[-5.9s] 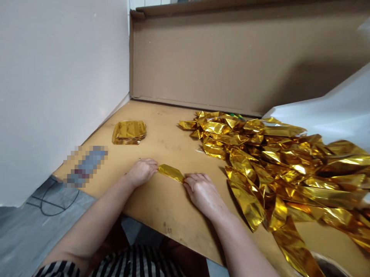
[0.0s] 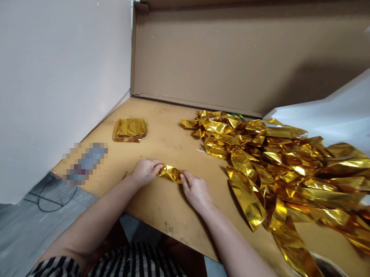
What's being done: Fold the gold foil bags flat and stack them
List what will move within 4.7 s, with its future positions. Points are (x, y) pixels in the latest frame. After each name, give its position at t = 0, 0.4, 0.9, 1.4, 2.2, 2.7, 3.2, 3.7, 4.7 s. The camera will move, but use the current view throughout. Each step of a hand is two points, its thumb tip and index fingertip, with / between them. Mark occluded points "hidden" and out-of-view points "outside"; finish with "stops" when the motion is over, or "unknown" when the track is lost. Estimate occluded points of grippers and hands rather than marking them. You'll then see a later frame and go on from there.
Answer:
left hand: (160, 164)/(163, 168) (160, 165)/(163, 169) (160, 165)/(163, 169) (160, 165)/(164, 169) (161, 165)/(163, 170) (161, 165)/(163, 170) (161, 164)/(163, 169) (159, 161)/(161, 166) (149, 151)/(151, 146)
right hand: (181, 174)/(175, 174) (181, 174)/(174, 171) (180, 174)/(174, 171) (180, 174)/(174, 172) (180, 174)/(174, 173) (180, 173)/(173, 172) (179, 173)/(173, 172) (182, 170)/(176, 170) (210, 162)/(229, 147)

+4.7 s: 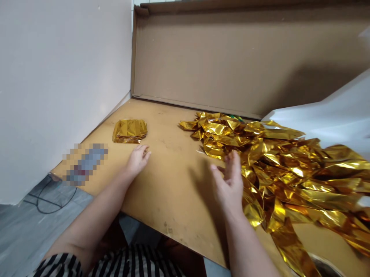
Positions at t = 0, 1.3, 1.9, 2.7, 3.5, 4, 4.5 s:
gold foil sheet with white backing: (130, 129) (160, 143) (172, 165) (174, 167) (173, 169) stops
left hand: (149, 152)/(150, 148) (160, 151)/(165, 152) (159, 167)/(160, 169) (155, 159)/(158, 156) (160, 165)/(160, 155) (159, 162)/(159, 159) (159, 160)/(157, 159)
right hand: (209, 164)/(228, 148) (195, 165)/(199, 156) (190, 169)/(187, 160) (187, 169)/(186, 164) (187, 169)/(184, 164) (187, 170)/(184, 165) (188, 168)/(186, 169)

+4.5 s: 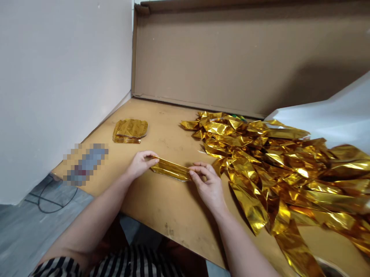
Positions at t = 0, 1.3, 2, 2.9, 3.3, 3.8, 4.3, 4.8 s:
gold foil sheet with white backing: (172, 169) (170, 197) (172, 167) (171, 170) stops
left hand: (160, 161)/(158, 159) (168, 177)/(168, 174) (165, 174)/(165, 166) (167, 183)/(171, 180) (166, 184)/(169, 177) (163, 181)/(167, 178) (170, 186)/(172, 174) (166, 185)/(164, 168)
right hand: (189, 168)/(187, 170) (171, 182)/(175, 187) (181, 170)/(184, 175) (187, 171)/(189, 176) (183, 173)/(180, 169) (163, 194)/(166, 172) (167, 190)/(174, 171) (167, 189)/(174, 171)

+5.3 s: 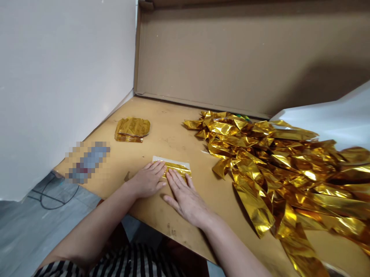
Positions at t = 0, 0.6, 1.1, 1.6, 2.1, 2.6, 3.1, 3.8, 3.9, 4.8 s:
left hand: (166, 182)/(166, 167) (172, 190)/(174, 172) (168, 185)/(168, 169) (168, 185)/(168, 169) (171, 187)/(172, 171) (166, 176)/(166, 168) (161, 171)/(163, 171) (158, 171)/(165, 163) (158, 171)/(165, 163) (158, 172)/(164, 160)
right hand: (162, 195)/(165, 172) (166, 193)/(172, 170) (162, 193)/(168, 169) (166, 190)/(173, 169) (167, 190)/(173, 169) (171, 187)/(177, 169) (183, 176)/(182, 169) (189, 177)/(182, 166) stops

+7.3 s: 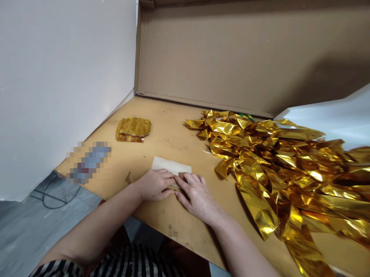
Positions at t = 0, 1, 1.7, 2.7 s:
left hand: (173, 191)/(177, 183) (178, 197)/(179, 184) (164, 174)/(157, 179) (166, 180)/(172, 179)
right hand: (176, 189)/(171, 177) (182, 187)/(177, 183) (194, 190)/(188, 187) (172, 189)/(171, 179)

